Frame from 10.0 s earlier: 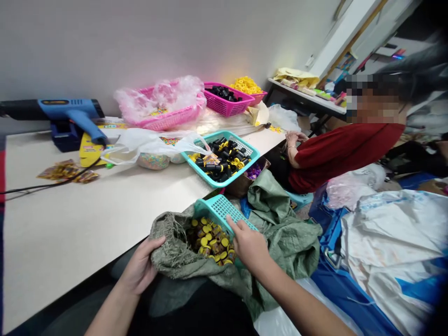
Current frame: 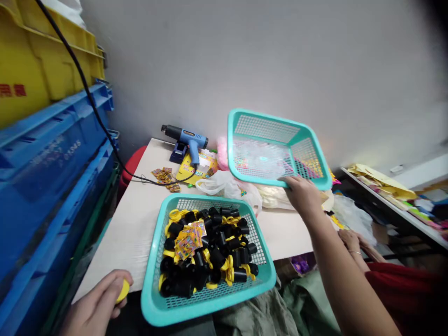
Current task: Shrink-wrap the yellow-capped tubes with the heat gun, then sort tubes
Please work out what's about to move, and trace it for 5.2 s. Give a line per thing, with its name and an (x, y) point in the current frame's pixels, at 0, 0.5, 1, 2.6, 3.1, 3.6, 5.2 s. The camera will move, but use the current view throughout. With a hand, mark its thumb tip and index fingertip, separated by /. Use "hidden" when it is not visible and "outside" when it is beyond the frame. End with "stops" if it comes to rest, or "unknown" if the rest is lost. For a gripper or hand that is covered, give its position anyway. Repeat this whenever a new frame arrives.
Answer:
empty teal basket: (277, 151) (310, 251) (287, 245) stops
teal basket of black and yellow parts: (206, 254) (192, 252) (178, 250) (178, 250) (178, 250) (178, 250) (170, 249)
black tube with yellow cap: hidden hidden outside (201, 275) (212, 270) (222, 265) (237, 253)
bunch of yellow printed shrink sleeves: (165, 177) (165, 177) (165, 177) (165, 177) (170, 184) (180, 199) (166, 252)
right hand: (287, 188)/(279, 183) (324, 284)/(310, 278) (255, 286)/(245, 265) (226, 268)/(204, 255) unknown

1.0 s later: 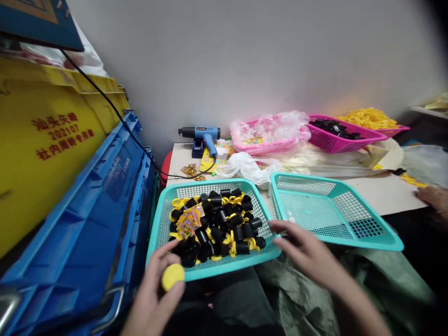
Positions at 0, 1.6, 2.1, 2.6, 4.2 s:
black tube with yellow cap: (172, 277) (231, 237) (241, 233) (250, 229) (264, 221)
bunch of yellow printed shrink sleeves: (192, 172) (192, 172) (196, 177) (203, 182) (202, 225)
left hand: (177, 271)/(170, 243) (205, 195)/(214, 180) (199, 169)/(197, 166) (210, 174)/(204, 173) (187, 335)/outside
right hand: (277, 238)/(269, 225) (242, 221)/(226, 218) unknown

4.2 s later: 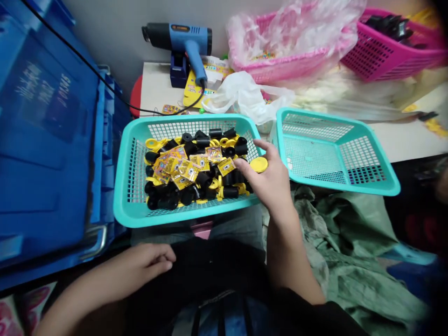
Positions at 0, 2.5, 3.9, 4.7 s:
teal basket of black and yellow parts: (190, 170) (192, 159) (194, 172) (194, 172)
black tube with yellow cap: (258, 166) (235, 154) (235, 154) (245, 149)
left hand: (170, 261)/(174, 264) (179, 209)/(184, 203) (155, 168)/(154, 176) (188, 145)/(190, 146)

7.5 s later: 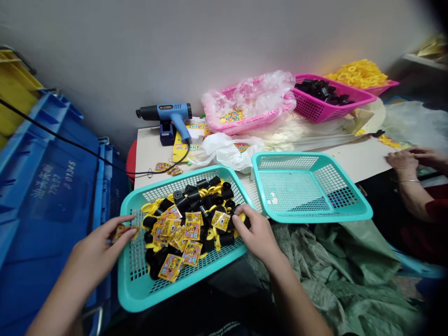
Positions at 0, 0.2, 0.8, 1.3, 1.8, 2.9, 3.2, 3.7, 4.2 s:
black tube with yellow cap: (242, 219) (238, 221) (223, 228) (208, 249) (200, 251) (191, 260) (193, 256) (192, 252) (175, 258)
yellow printed shrink sleeve: (126, 231) (145, 224) (201, 247) (193, 259) (186, 254) (174, 259) (175, 258) (173, 244) (192, 247)
left hand: (138, 225)/(138, 220) (155, 220)/(156, 212) (201, 246)/(196, 223) (193, 257)/(187, 223) (190, 258)/(185, 229) (166, 257)/(171, 258) (167, 264)/(173, 269) (168, 245)/(178, 240) (175, 258)/(180, 243)
right hand: (233, 217)/(234, 216) (222, 217)/(226, 214) (222, 235)/(218, 219) (193, 256)/(197, 255) (186, 254)/(199, 252) (196, 257)/(196, 246) (193, 256)/(195, 246) (193, 262)/(197, 239) (197, 242)/(204, 248)

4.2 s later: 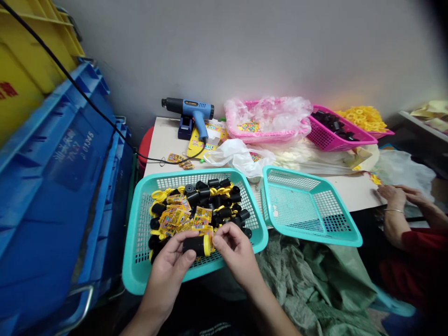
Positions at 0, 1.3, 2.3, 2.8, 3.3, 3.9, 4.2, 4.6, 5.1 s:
black tube with yellow cap: (197, 245) (187, 257) (187, 243) (194, 244) (193, 248) (194, 254) (193, 254) (191, 256) (192, 248)
yellow printed shrink sleeve: (209, 239) (206, 242) (206, 234) (209, 233) (213, 237) (212, 244) (213, 245) (212, 248) (210, 240)
left hand: (197, 245)/(196, 234) (199, 242)/(198, 253) (200, 236)/(196, 244) (194, 239)/(202, 231) (201, 247)/(201, 235) (202, 255)/(202, 242) (200, 252)/(199, 243) (200, 252)/(195, 245) (205, 248)/(197, 234)
right hand: (213, 236)/(217, 243) (214, 231)/(214, 241) (209, 241)/(206, 236) (214, 234)/(209, 237) (211, 248)/(206, 244) (209, 263)/(206, 254) (207, 270)/(207, 256) (210, 276)/(207, 259) (207, 258)/(205, 250)

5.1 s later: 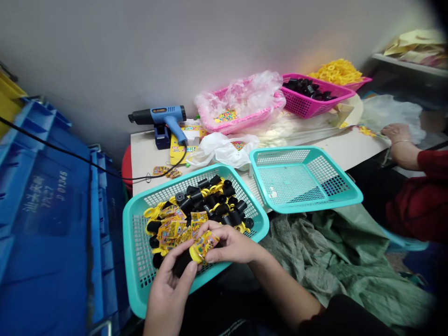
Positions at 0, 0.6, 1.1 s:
right hand: (204, 265)/(203, 257) (206, 255)/(205, 247) (205, 260)/(204, 251)

